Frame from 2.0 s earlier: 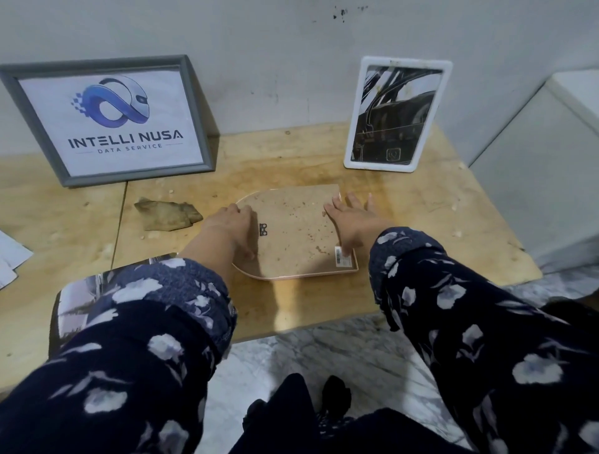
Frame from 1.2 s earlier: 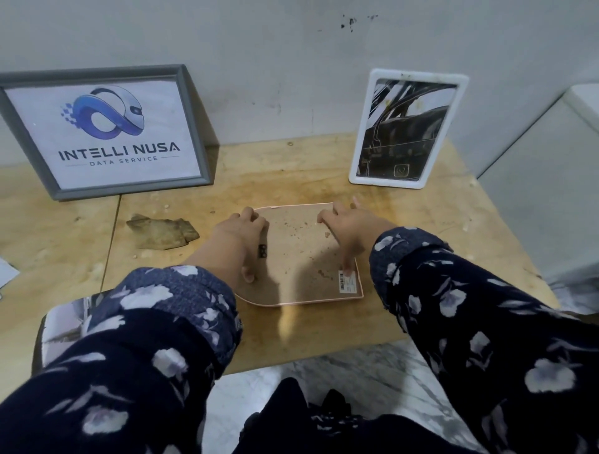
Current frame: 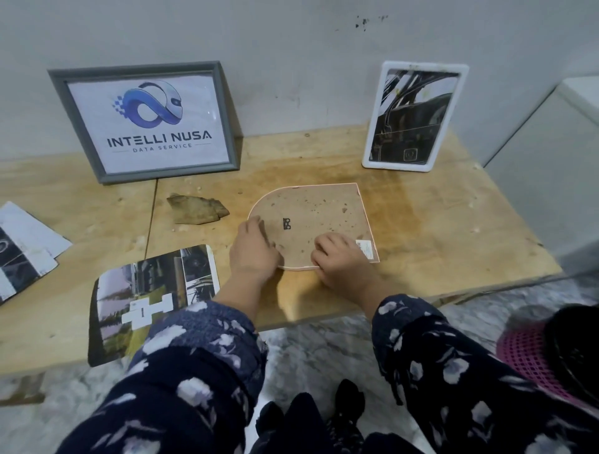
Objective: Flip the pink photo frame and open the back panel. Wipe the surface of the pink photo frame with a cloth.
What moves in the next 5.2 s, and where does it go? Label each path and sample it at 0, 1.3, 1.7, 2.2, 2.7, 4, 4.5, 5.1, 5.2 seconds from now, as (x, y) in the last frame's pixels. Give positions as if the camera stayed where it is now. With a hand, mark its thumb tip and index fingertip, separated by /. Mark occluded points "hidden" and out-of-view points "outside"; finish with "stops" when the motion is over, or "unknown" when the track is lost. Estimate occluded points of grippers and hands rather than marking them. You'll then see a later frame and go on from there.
pink arched photo frame: (314, 225) (296, 219) (287, 220) (281, 211) (281, 211) (291, 221) stops
brown cloth: (197, 209) (197, 209) (202, 207) (189, 208) (220, 191) (251, 213) (270, 264) (276, 186) (284, 184)
left hand: (269, 238)/(255, 216) (254, 204)/(247, 215) (203, 211)/(189, 204) (204, 248)/(167, 222) (204, 236)/(166, 228) (286, 265)/(232, 235) (285, 267)/(234, 234) (285, 264)/(249, 234) (285, 265)/(250, 234)
right hand: (325, 261)/(324, 263) (327, 199)/(336, 212) (277, 206)/(282, 189) (187, 210)/(183, 187) (210, 204)/(213, 182) (265, 211)/(244, 204) (276, 261)/(257, 264) (284, 183)/(266, 183) (298, 179)/(274, 177)

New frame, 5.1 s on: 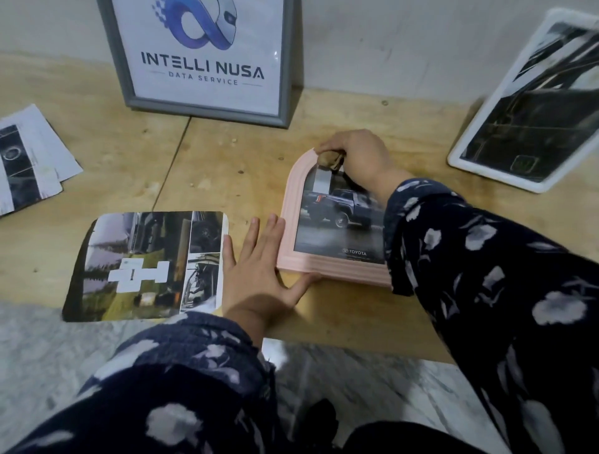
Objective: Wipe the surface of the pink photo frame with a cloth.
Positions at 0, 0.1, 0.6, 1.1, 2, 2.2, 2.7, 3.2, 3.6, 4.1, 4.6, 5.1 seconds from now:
pink arched photo frame: (343, 215) (346, 213) (348, 217) (353, 219) (357, 219) (355, 217) (353, 214) (353, 216) (347, 219) stops
brown cloth: (330, 159) (341, 158) (391, 195) (395, 254) (400, 195) (370, 164) (354, 226) (369, 233) (332, 175) (319, 238) (339, 156) (311, 199)
left hand: (315, 267)/(280, 214) (315, 268)/(281, 215) (321, 271)/(281, 216) (326, 274)/(285, 218) (328, 276)/(287, 219) (329, 276)/(286, 217) (326, 273)/(286, 218) (326, 273)/(285, 218) stops
right hand: (343, 159)/(319, 153) (362, 158)/(332, 148) (416, 210)/(391, 176) (416, 266)/(394, 229) (414, 208)/(388, 190) (392, 166)/(367, 150) (378, 233)/(352, 212) (385, 225)/(358, 219) (337, 173)/(328, 180) (341, 238)/(324, 211) (358, 171)/(341, 163) (332, 209)/(314, 195)

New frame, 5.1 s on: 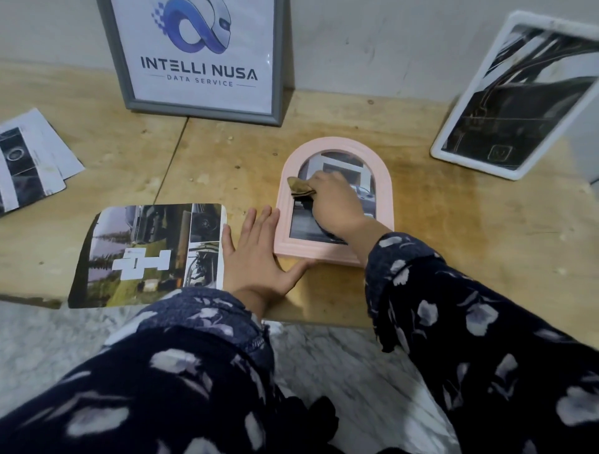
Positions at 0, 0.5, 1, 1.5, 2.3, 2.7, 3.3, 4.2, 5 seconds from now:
pink arched photo frame: (333, 200) (337, 202) (335, 201) (338, 201) (334, 201) (326, 204) (306, 175) outside (256, 30)
brown cloth: (300, 187) (304, 233) (348, 231) (374, 238) (286, 244) (353, 229) (363, 178) (126, 157) hidden
left hand: (312, 254)/(275, 206) (314, 257)/(276, 207) (314, 256)/(275, 206) (311, 251)/(276, 208) (260, 209)/(268, 208) (260, 210)/(257, 204) (240, 173)/(243, 170) outside (177, 31)/(197, 34)
right hand: (320, 196)/(303, 184) (323, 228)/(295, 226) (361, 231)/(354, 231) (391, 258)/(381, 245) (299, 254)/(286, 244) (356, 208)/(345, 208) (373, 153)/(362, 165) (125, 158)/(142, 152) (322, 35)/(318, 38)

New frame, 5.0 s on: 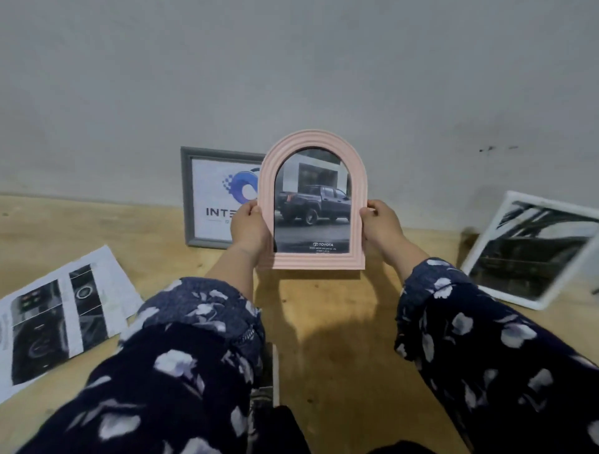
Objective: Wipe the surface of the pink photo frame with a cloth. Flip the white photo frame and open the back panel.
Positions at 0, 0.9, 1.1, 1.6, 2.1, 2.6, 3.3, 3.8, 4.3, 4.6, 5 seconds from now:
pink arched photo frame: (313, 202) (389, 215) stops
white photo frame: (532, 251) (532, 251) (532, 251) (532, 251) (530, 249) (520, 242) (450, 311) (443, 368) (434, 377) (427, 370) (421, 360)
brown back panel with stand: hidden hidden hidden hidden hidden hidden (454, 313) (444, 363) (434, 375) (427, 368) (417, 356)
car interior photo with white-taped back: (532, 251) (532, 251) (532, 251) (532, 251) (530, 249) (521, 242) hidden hidden hidden hidden hidden
left hand: (254, 207)/(266, 205) (343, 219)/(340, 213) (354, 216)/(338, 199) (454, 223)/(447, 201) (490, 249)/(467, 225) (499, 253)/(462, 233) (398, 257)/(379, 257) (381, 346)/(369, 345) (389, 377)/(362, 355) (403, 410)/(355, 345) (401, 404)/(360, 343)
right hand: (365, 206)/(359, 204) (437, 227)/(432, 218) (436, 228)/(432, 214) (537, 281)/(525, 261) (580, 299)/(577, 279) (570, 280)/(558, 266) (521, 315)/(494, 286) (507, 417)/(482, 381) (497, 423)/(468, 384) (434, 354)/(413, 329) (372, 317)/(366, 306)

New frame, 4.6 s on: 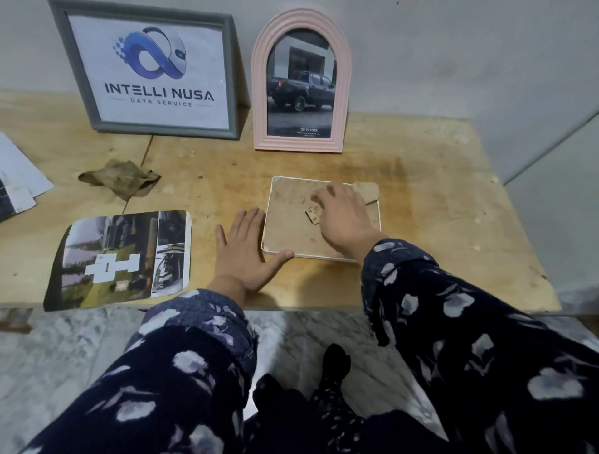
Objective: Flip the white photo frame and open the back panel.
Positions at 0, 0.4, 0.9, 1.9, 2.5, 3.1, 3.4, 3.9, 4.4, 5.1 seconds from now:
brown back panel with stand: (321, 218) (322, 217) (323, 219) (316, 219) (317, 217) (322, 216) (319, 214) (329, 193) (439, 214) (426, 228)
left hand: (292, 246)/(259, 206) (292, 244)/(265, 205) (292, 244)/(264, 204) (290, 247)/(263, 206) (288, 246)/(261, 208) (291, 246)/(262, 208) (287, 248)/(257, 207) (296, 221)/(277, 210) (416, 238)/(390, 205) (409, 228)/(391, 208)
right hand: (329, 207)/(314, 190) (279, 183)/(277, 178) (268, 187)/(270, 181) (294, 197)/(312, 183) (290, 197)/(304, 173) (322, 215)/(334, 177) (320, 211)/(334, 167) (346, 190)/(363, 136) (462, 211)/(480, 160) (457, 214)/(441, 201)

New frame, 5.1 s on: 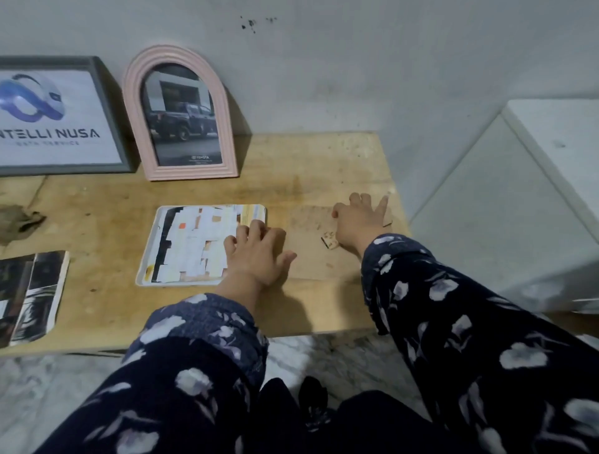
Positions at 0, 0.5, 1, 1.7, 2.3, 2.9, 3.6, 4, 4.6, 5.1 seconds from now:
brown back panel with stand: (329, 242) (350, 236) stops
car interior photo with white-taped back: (205, 243) (218, 238) (213, 232) (40, 224) outside outside outside stops
landscape and car photo print: (28, 298) (28, 298) (28, 298) (28, 298) (28, 298) (28, 298) outside outside (151, 190) (209, 240)
left hand: (292, 246)/(280, 227) (194, 244)/(169, 212) (182, 236)/(150, 201) outside outside outside outside outside (80, 215)/(109, 180) (187, 271)/(194, 242)
right hand: (347, 227)/(337, 214) (231, 235)/(258, 199) (233, 210)/(235, 195) (24, 207)/(2, 165) outside outside (12, 357)/(10, 301) (25, 284)/outside (175, 210)/(154, 182) (216, 265)/(228, 241)

